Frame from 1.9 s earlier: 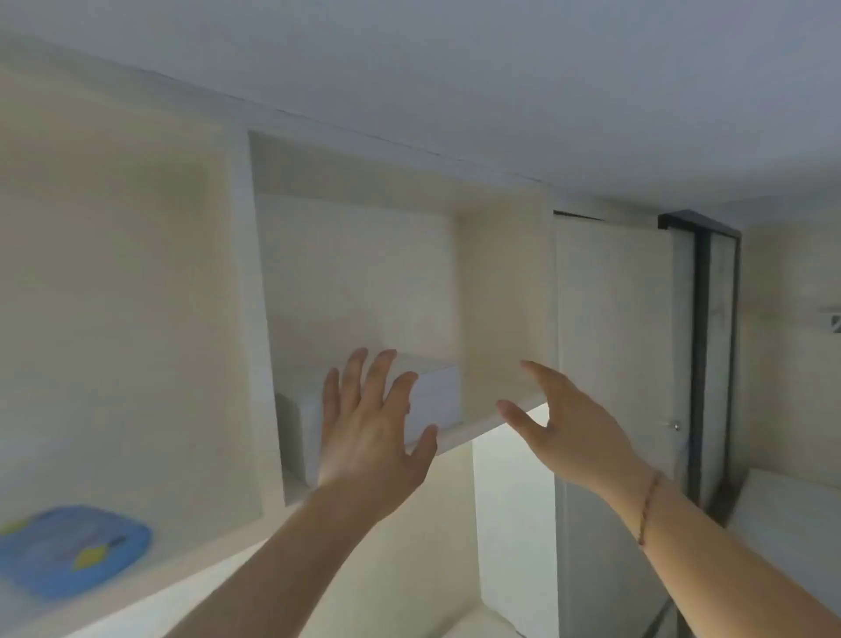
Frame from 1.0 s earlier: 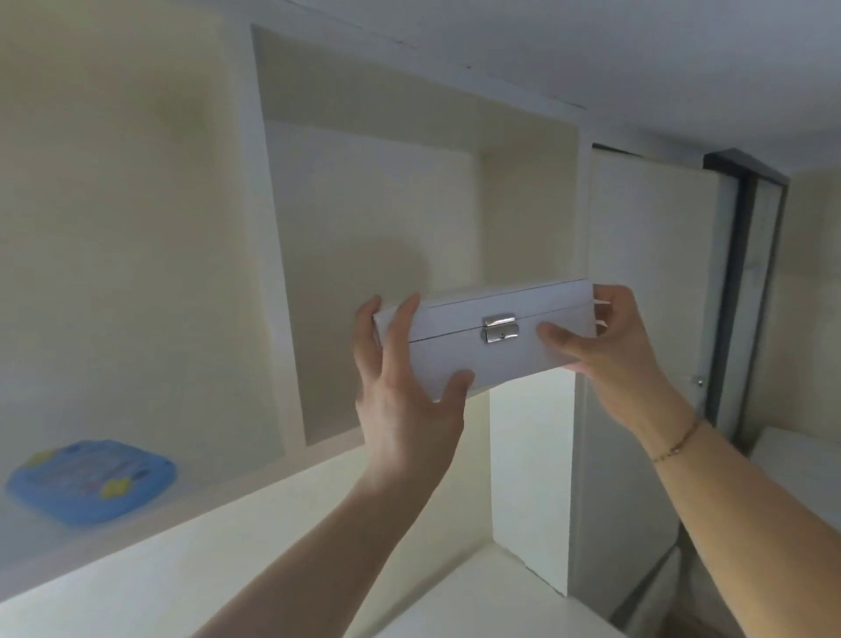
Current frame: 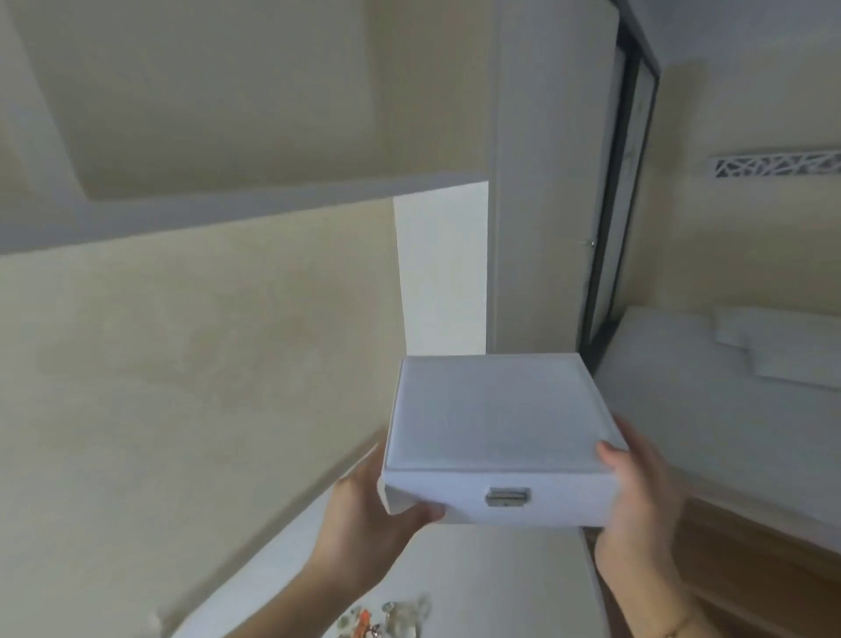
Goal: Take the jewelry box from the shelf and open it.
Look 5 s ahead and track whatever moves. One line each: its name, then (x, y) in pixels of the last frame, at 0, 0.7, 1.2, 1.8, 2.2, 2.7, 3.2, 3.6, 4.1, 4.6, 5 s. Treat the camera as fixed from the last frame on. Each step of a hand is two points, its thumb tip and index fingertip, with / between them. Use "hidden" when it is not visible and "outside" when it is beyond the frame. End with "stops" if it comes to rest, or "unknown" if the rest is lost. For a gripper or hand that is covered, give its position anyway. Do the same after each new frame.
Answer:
white jewelry box: (499, 445) (436, 578) (420, 593) (405, 612) (402, 625) outside outside outside outside outside outside
left hand: (439, 510)/(429, 440) (400, 569)/(384, 519) (402, 566)/(382, 507) (389, 555)/(385, 511) (383, 547)/(382, 510) (374, 520)/(361, 493) (373, 538)/(369, 498) (392, 510)/(385, 466) (390, 556)/(405, 517) (388, 584)/(381, 500) (386, 584)/(388, 501)
right hand: (597, 445)/(605, 419) (517, 555)/(521, 526) (511, 556)/(536, 535) (433, 580)/(454, 588) (435, 578)/(459, 582) (463, 577)/(482, 573) (532, 583)/outside (518, 594)/(520, 621) (485, 581)/(471, 571) (486, 568)/(473, 578) (493, 573)/(483, 572)

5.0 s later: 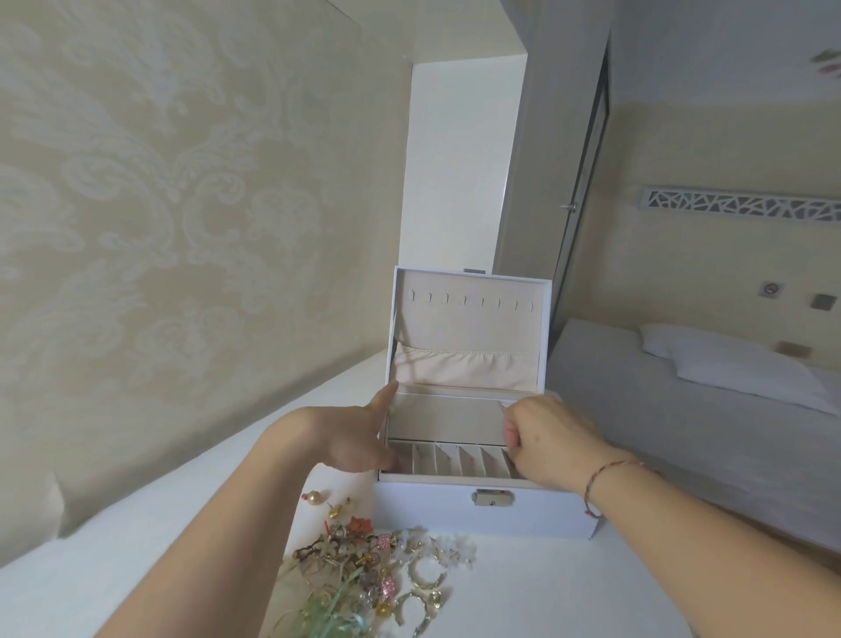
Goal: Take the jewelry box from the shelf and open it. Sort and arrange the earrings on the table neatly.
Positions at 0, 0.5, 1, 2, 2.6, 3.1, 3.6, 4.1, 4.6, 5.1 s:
white jewelry box: (469, 431) (469, 431) (469, 431) (469, 431) (469, 431) (483, 429) (435, 401) (402, 394) stops
jewelry box insert tray: (463, 438) (480, 436) (472, 438) (537, 396) (578, 433) (678, 438) (669, 454) (565, 430) (557, 438) (561, 439)
left hand: (398, 459)/(396, 377) (407, 466)/(397, 384) (399, 464)/(394, 384) (428, 361)/(402, 392) (463, 347)/(482, 359) (551, 508)/(524, 463) (470, 453)/(440, 444) (404, 436)/(398, 430) (399, 434)/(389, 431) (397, 407)/(380, 432)
right hand: (525, 447)/(511, 449) (531, 419)/(506, 419) (519, 436)/(526, 434) (566, 391)/(598, 390) (598, 334)/(607, 381) (749, 426)/(707, 431) (717, 476)/(710, 473) (583, 442)/(583, 437) (585, 473)/(597, 499) (541, 470)/(541, 442)

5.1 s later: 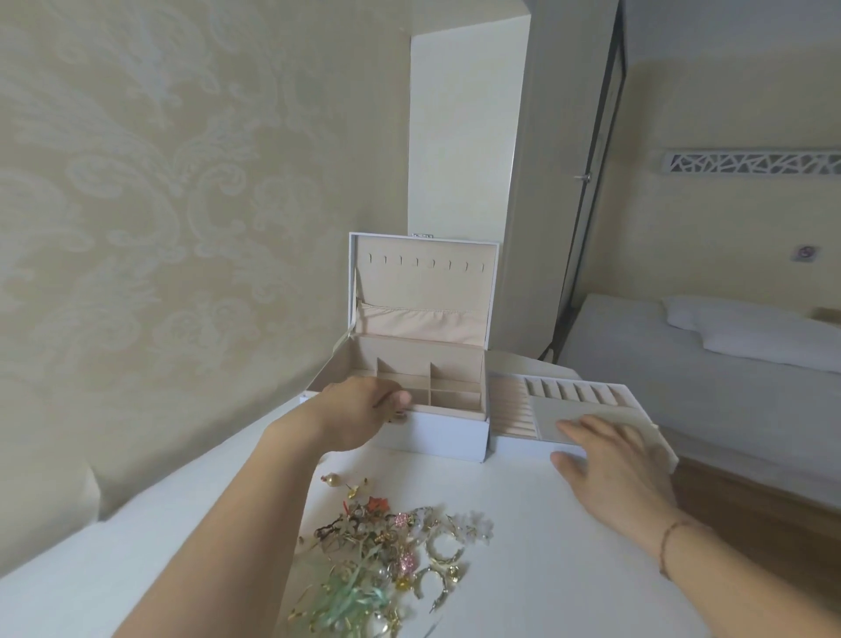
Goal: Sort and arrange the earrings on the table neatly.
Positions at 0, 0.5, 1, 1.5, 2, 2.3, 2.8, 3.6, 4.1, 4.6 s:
pile of assorted earrings: (381, 555) (381, 555) outside outside (361, 634) outside stops
mint green ribbon earring: hidden hidden hidden hidden outside (370, 566) (348, 503) (291, 440) (331, 491) hidden
mint green ribbon earring: hidden hidden hidden hidden hidden outside outside outside outside (314, 541)
left hand: (408, 390)/(393, 415) (366, 435)/(371, 435) (363, 505)/(379, 505) (390, 484)/(421, 501) (375, 501)/(429, 533) (344, 448)/(389, 529) (364, 456)/(368, 471) (289, 371)/(302, 375) (330, 441)/(337, 434) (319, 424)/(330, 415)
right hand: (556, 448)/(556, 419) (455, 545)/(453, 467) outside/(326, 548) outside outside (376, 455)/(362, 470) (385, 445)/(374, 444) outside/(317, 635) outside (333, 513)/(346, 532)

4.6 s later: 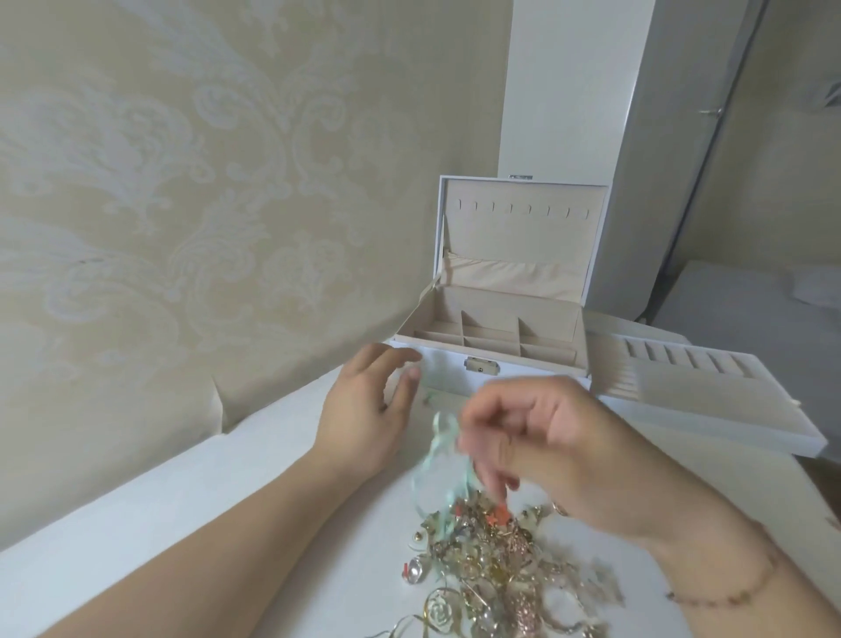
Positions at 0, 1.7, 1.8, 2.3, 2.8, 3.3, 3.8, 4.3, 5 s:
mint green ribbon earring: hidden (421, 425) (420, 423) (422, 425) (407, 412) (411, 421) (417, 415) stops
mint green ribbon earring: (443, 467) (415, 413) (411, 412) (416, 418) (402, 410) (414, 424) (412, 429) (408, 435) (408, 435)
twisted gold wire earring: (401, 627) hidden outside (499, 406) (503, 423) (502, 430) stops
twisted gold wire earring: hidden hidden hidden hidden hidden hidden hidden (528, 591) (497, 481)
left hand: (414, 365)/(422, 359) (439, 418)/(431, 414) (435, 416)/(428, 412) (450, 444)/(453, 410) (421, 419)/(433, 405) (445, 433)/(443, 414) (442, 441)/(454, 418) (498, 595)/(518, 516) (477, 436)/(491, 441)

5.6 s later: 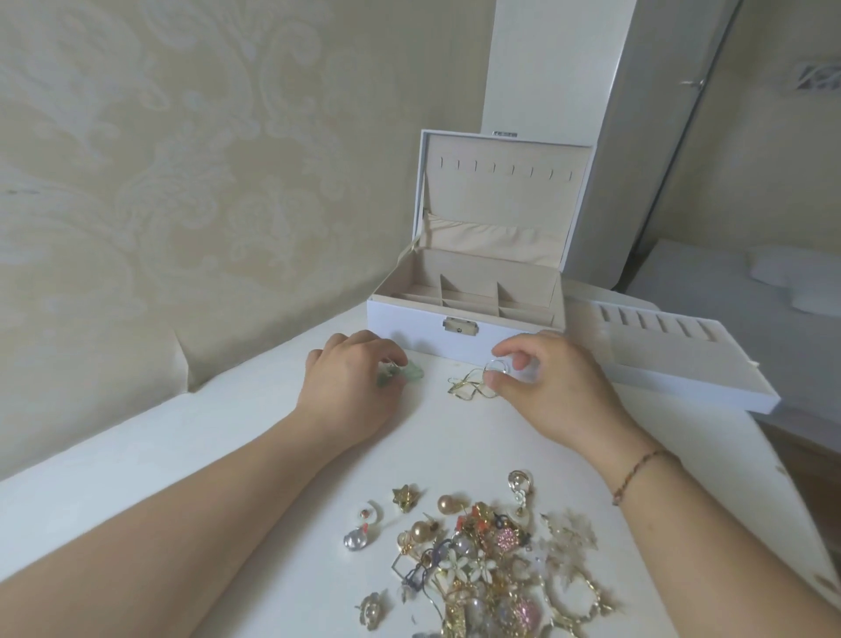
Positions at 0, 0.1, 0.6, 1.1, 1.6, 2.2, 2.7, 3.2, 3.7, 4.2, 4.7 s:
twisted gold wire earring: (476, 381) (476, 381) (449, 392) (460, 396) stops
twisted gold wire earring: (473, 388) (471, 387) (448, 401) (464, 406) stops
clear flower earring: (569, 531) (569, 531) (569, 531) (580, 528) (576, 419) (541, 413) stops
clear flower earring: hidden hidden (551, 558) (551, 558) (551, 558) (551, 558) (550, 557) (571, 378) (564, 391) (557, 403) (550, 415)
small white round stud earring: (519, 513) (519, 513) (519, 513) (519, 513) (519, 513) (519, 513) (519, 513) (519, 513) (519, 513) (538, 472) (592, 419)
left hand: (399, 370)/(405, 357) (397, 369)/(404, 356) (400, 378)/(413, 361) (454, 413)/(463, 382) (446, 404)/(453, 378) (454, 413)/(463, 372) (448, 407)/(459, 377) stops
right hand: (483, 372)/(490, 356) (467, 388)/(473, 353) (469, 385)/(459, 360) (558, 554)/(546, 535) (577, 420)/(589, 417) (553, 514)/(553, 502) (547, 570)/(556, 553) (586, 367)/(595, 368) (527, 469)/(516, 464) (529, 474)/(535, 473) (591, 419)/(593, 424)

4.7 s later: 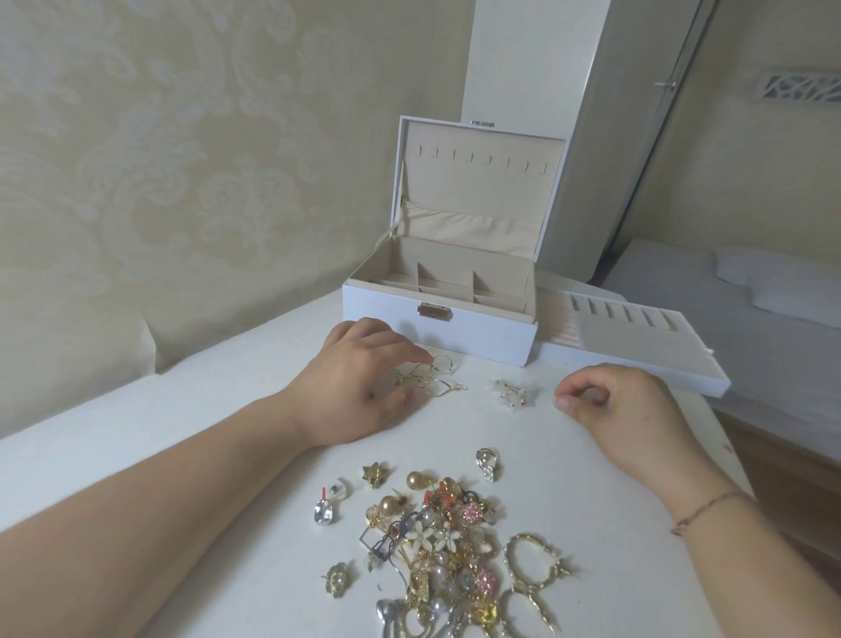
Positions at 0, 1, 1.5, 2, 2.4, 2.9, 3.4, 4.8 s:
small white round stud earring: (338, 489) (340, 483) (588, 386) (586, 400) stops
crystal earring with red post: (323, 510) (323, 510) (323, 510) (323, 510) (334, 506) (625, 402) (624, 411) (624, 411)
left hand: (417, 386)/(430, 360) (415, 368)/(422, 348) (412, 366)/(418, 346) (408, 358)/(412, 339) (403, 355)/(407, 338) stops
right hand: (557, 400)/(558, 405) (332, 473)/(326, 477) (592, 383)/(588, 388) (389, 426)/(385, 404) (324, 487)/(329, 497) (617, 401)/(612, 386) (626, 360)/(613, 361) (418, 505)/(409, 498)

